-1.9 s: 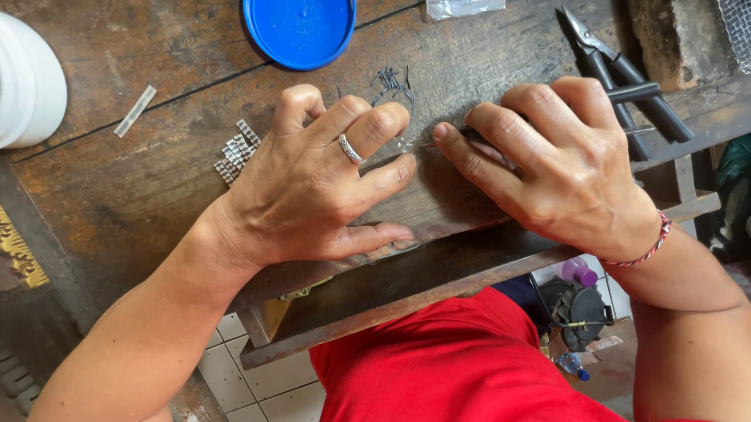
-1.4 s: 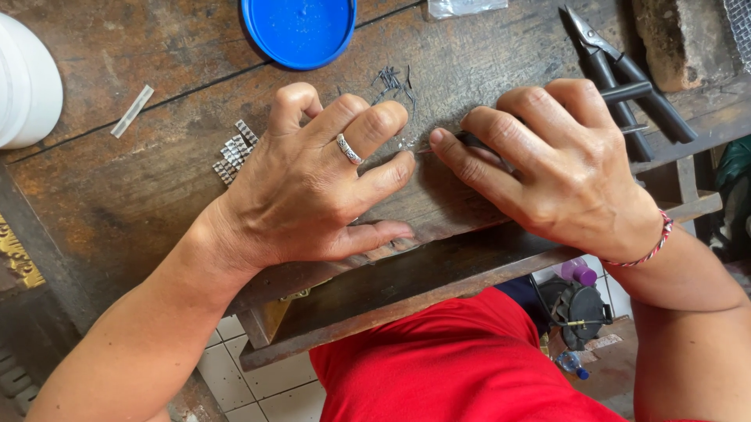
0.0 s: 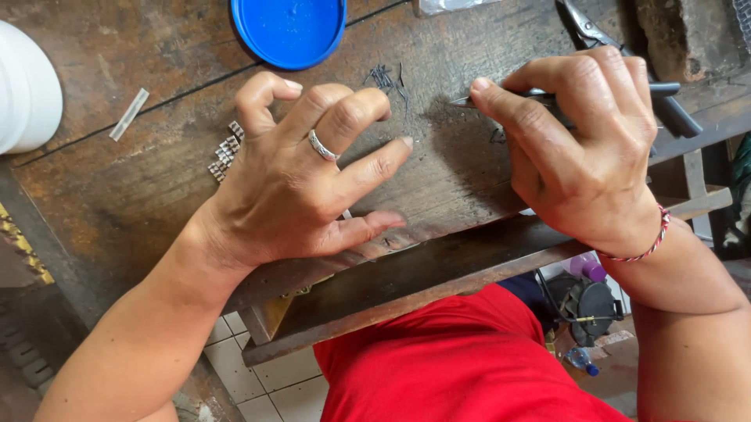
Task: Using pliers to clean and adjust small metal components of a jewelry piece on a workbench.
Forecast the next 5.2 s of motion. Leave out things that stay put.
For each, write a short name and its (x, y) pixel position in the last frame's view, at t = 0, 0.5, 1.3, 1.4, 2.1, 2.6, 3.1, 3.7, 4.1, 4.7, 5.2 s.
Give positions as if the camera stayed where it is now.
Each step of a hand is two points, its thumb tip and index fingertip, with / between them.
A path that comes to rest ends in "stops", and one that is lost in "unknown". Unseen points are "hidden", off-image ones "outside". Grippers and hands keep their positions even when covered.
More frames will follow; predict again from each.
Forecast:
black-handled pliers: (534, 98) (512, 128) (497, 135) (494, 137) (491, 143) (496, 140) (484, 129) (482, 134) (545, 90) (508, 127) (499, 138)
left hand: (411, 211)/(402, 146) (431, 239)/(428, 158) (427, 238)/(394, 170) (428, 241)/(399, 172) (427, 230)/(396, 165) (422, 219)/(397, 152) (406, 188)/(360, 123) (410, 217)/(378, 138) (429, 222)/(402, 147) (437, 242)/(405, 159) (428, 237)/(398, 167)
right hand: (509, 92)/(476, 88) (488, 125)/(451, 114) (461, 131)/(441, 125) (461, 131)/(439, 126) (458, 133)/(439, 131) (466, 135)/(437, 129) (455, 142)/(427, 129) (451, 143)/(436, 130) (502, 83)/(464, 82) (483, 115)/(445, 122) (468, 135)/(436, 132)

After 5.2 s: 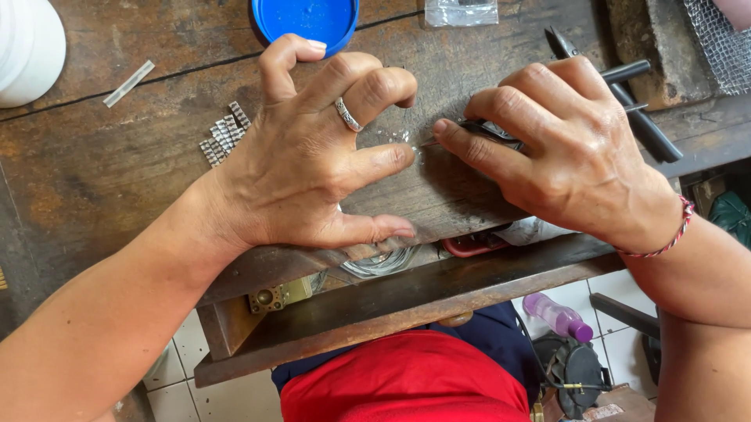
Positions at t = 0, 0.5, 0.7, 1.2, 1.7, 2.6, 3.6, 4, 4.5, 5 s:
black-handled pliers: (499, 131) (497, 128) (494, 134) (489, 127) (485, 126) (537, 82) (503, 129) stops
left hand: (423, 231)/(398, 156) (426, 227)/(393, 148) (426, 229)/(394, 152) (365, 126)/(354, 95) (320, 76)/(338, 54) (409, 189)/(417, 109) (430, 227)/(407, 145) (433, 229)/(413, 149) stops
right hand: (469, 127)/(438, 124) (459, 129)/(437, 124) (465, 131)/(434, 126) (469, 126)/(428, 129) (461, 133)/(430, 128) (493, 71)/(468, 76) (463, 128)/(444, 125) (462, 129)/(446, 124) (469, 134)/(448, 129) (468, 129)/(443, 122)

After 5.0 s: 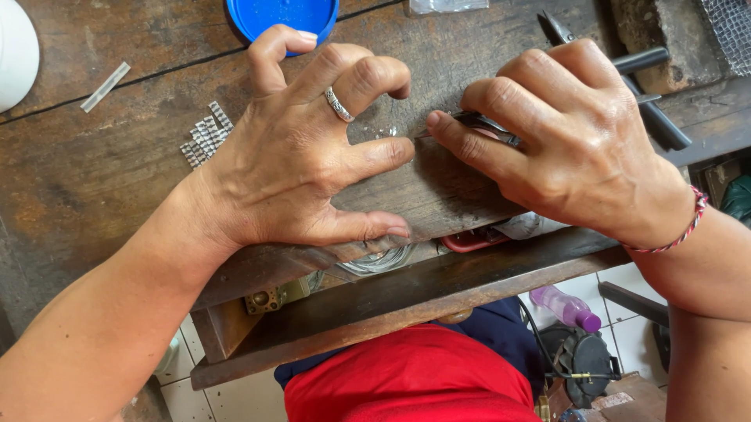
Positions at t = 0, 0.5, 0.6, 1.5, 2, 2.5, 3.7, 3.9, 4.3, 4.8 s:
black-handled pliers: (493, 127) (481, 138) (481, 139) (492, 121) (469, 132) (460, 138) (465, 139) (458, 136) (459, 133) (460, 141)
left hand: (421, 231)/(401, 151) (360, 152)/(335, 112) (340, 145)/(320, 111) (371, 188)/(368, 154) (369, 203)/(350, 166) (377, 208)/(357, 164) (389, 219)/(360, 170) stops
right hand: (456, 123)/(430, 117) (462, 139)/(427, 125) (457, 142)/(427, 125) (458, 115)/(432, 110) (447, 124)/(409, 122) (432, 131)/(403, 132) (431, 136)/(404, 130) (425, 138)/(404, 130) (428, 136)/(405, 131) (430, 141)/(411, 134)

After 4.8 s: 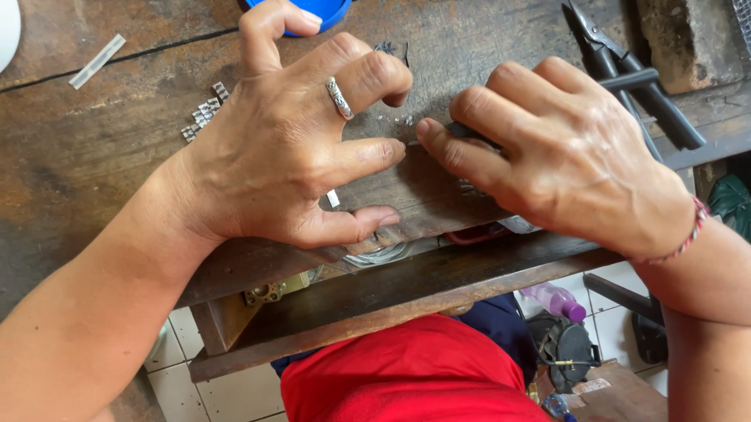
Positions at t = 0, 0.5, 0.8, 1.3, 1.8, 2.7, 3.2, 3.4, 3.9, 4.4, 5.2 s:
black-handled pliers: (479, 136) (554, 75) (555, 75) (538, 83) (530, 85) (500, 117) (488, 119) (487, 120) (484, 115) (545, 74) (528, 86)
left hand: (404, 210)/(370, 161) (408, 216)/(417, 150) (410, 210)/(430, 132) (408, 198)/(406, 112) (413, 208)/(391, 126) (418, 208)/(380, 138) (407, 195)/(362, 120) (413, 199)/(370, 125) (420, 202)/(389, 116) (432, 215)/(421, 148) (423, 206)/(412, 135)
right hand: (448, 135)/(428, 127) (504, 71)/(478, 66) (502, 68)/(478, 69) (493, 81)/(467, 79) (485, 79)/(463, 81) (474, 110)/(435, 110) (451, 121)/(436, 119) (451, 123)/(431, 116) (447, 122)/(427, 112) (495, 71)/(473, 70) (482, 80)/(461, 81)

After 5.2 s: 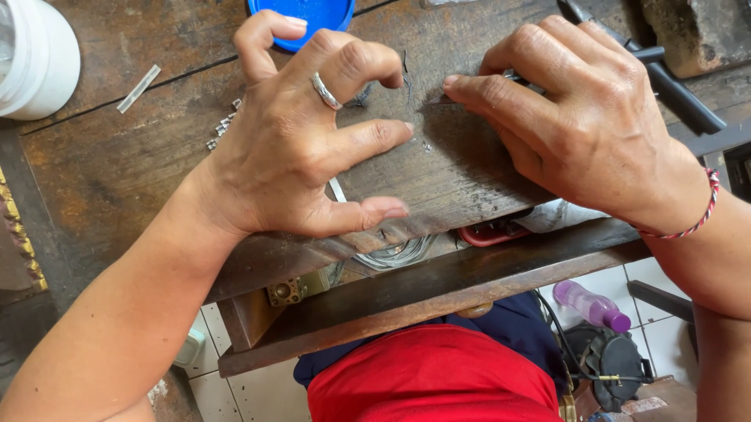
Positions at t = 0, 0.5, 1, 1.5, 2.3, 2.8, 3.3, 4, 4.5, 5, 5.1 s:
black-handled pliers: (519, 82) (496, 117) (478, 134) (475, 141) (518, 91) (516, 96) (515, 101) (481, 130) (473, 129) (470, 119) (470, 118)
left hand: (419, 202)/(407, 136) (414, 223)/(380, 155) (417, 226)/(382, 164) (418, 218)/(386, 164) (411, 214)/(413, 146) (404, 202)/(389, 134) (409, 208)/(394, 138) (415, 229)/(371, 160) (416, 209)/(364, 142) (358, 165)/(329, 124) (365, 167)/(333, 127)
right hand: (473, 80)/(454, 83) (489, 108)/(435, 108) (450, 136)/(431, 127) (448, 146)/(425, 127) (478, 88)/(453, 85) (476, 94)/(449, 92) (475, 97)/(449, 95) (450, 126)/(421, 123) (440, 129)/(417, 120) (441, 124)/(418, 118) (444, 122)/(417, 118)

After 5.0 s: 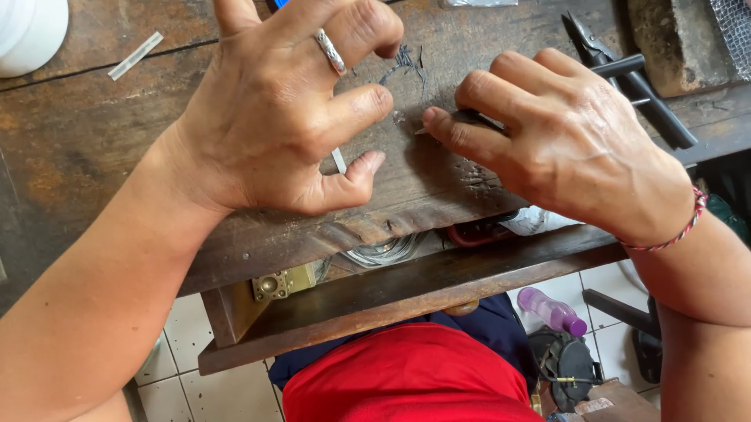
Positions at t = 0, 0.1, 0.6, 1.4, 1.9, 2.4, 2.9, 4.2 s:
black-handled pliers: (483, 120) (484, 118) (484, 125) (477, 130) (477, 132) (492, 123) (483, 130) (525, 89)
left hand: (374, 155)/(351, 112) (380, 158)/(354, 115) (385, 159)/(355, 120) (394, 169)/(371, 122) (400, 173)/(382, 127) (399, 180)/(379, 139) (401, 181)/(383, 141) (397, 176)/(408, 126)
right hand: (455, 122)/(433, 115) (458, 121)/(432, 115) (461, 129)/(437, 117) (450, 126)/(427, 114) (450, 134)/(428, 111) (473, 117)/(441, 110) (455, 126)/(429, 110) (502, 78)/(457, 79)

